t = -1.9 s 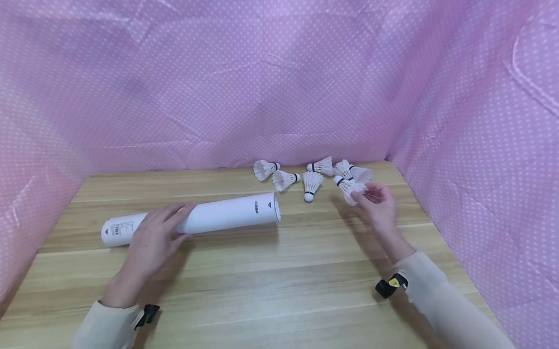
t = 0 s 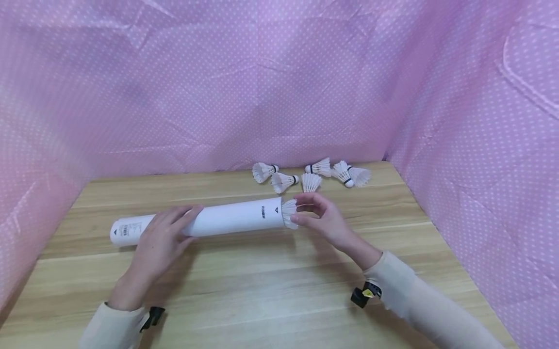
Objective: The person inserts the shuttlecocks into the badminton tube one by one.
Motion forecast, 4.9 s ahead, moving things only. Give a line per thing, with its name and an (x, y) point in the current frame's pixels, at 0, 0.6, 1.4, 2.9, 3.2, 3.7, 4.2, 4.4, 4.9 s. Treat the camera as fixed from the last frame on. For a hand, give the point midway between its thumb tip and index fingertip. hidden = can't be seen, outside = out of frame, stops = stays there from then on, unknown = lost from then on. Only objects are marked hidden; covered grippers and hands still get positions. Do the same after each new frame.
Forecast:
right hand: (291, 209) (292, 211) (285, 212) (296, 205) (318, 194) (351, 182) (363, 176) stops

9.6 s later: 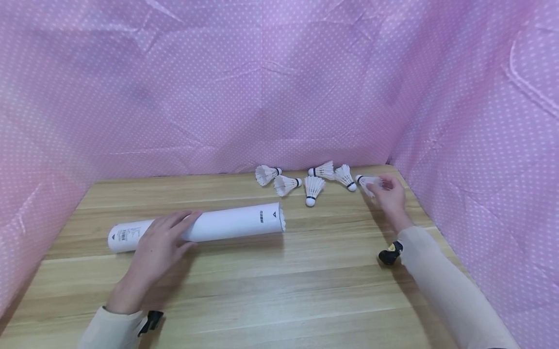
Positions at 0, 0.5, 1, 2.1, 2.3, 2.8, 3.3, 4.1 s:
white feather shuttlecock: (369, 183) (364, 187) (352, 191) (311, 212) (304, 214) (294, 216) (290, 218) (289, 217)
right hand: (375, 181) (372, 185) (360, 192) (321, 211) (315, 213) (302, 212) (296, 213) (293, 211)

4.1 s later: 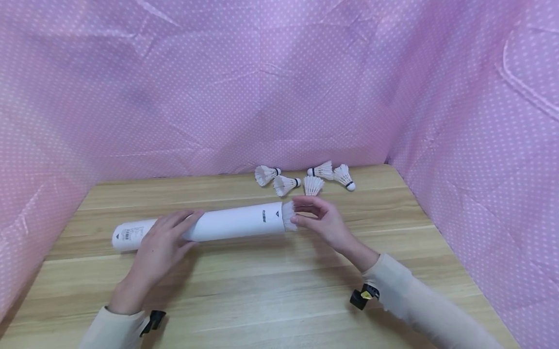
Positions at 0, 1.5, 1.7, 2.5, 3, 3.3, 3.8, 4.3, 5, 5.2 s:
white feather shuttlecock: (313, 186) (313, 186) (313, 186) (313, 186) (313, 186) (313, 186) (311, 189) (312, 193) (311, 210) (311, 215)
right hand: (292, 210) (284, 217) (283, 216) (301, 201) (320, 182) (319, 184) (319, 186) (322, 189) (329, 203) (324, 206)

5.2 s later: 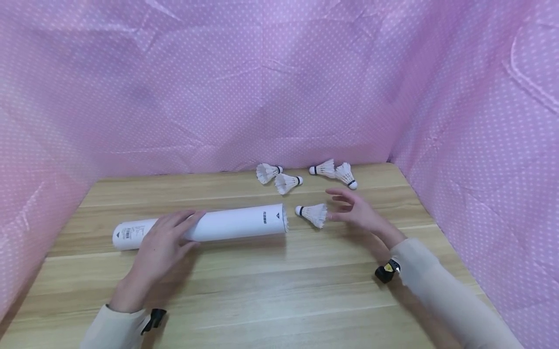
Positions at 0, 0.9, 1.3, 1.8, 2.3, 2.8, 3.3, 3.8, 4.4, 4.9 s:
white feather shuttlecock: (313, 214) (311, 215) (310, 215) (311, 215) (313, 213) (312, 212) (306, 214) (303, 217) (296, 219) (293, 219)
right hand: (326, 205) (315, 213) (315, 215) (316, 215) (321, 212) (322, 210) (319, 211) (314, 213) (301, 216) (298, 215)

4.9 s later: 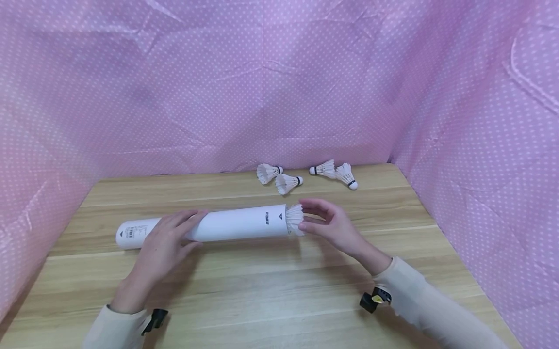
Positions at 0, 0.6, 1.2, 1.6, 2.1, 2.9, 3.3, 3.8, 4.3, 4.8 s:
white badminton tube: (203, 227) (206, 225) (207, 224) (207, 224) (206, 223) (203, 224) (201, 224) (199, 226) (193, 227) (189, 227)
left hand: (198, 229) (200, 228) (202, 228) (201, 227) (201, 227) (198, 228) (197, 228) (195, 229) (189, 230) (186, 232)
right hand: (299, 216) (295, 215) (293, 215) (292, 216) (292, 214) (287, 215) (285, 213) (284, 215) (284, 207) (276, 201)

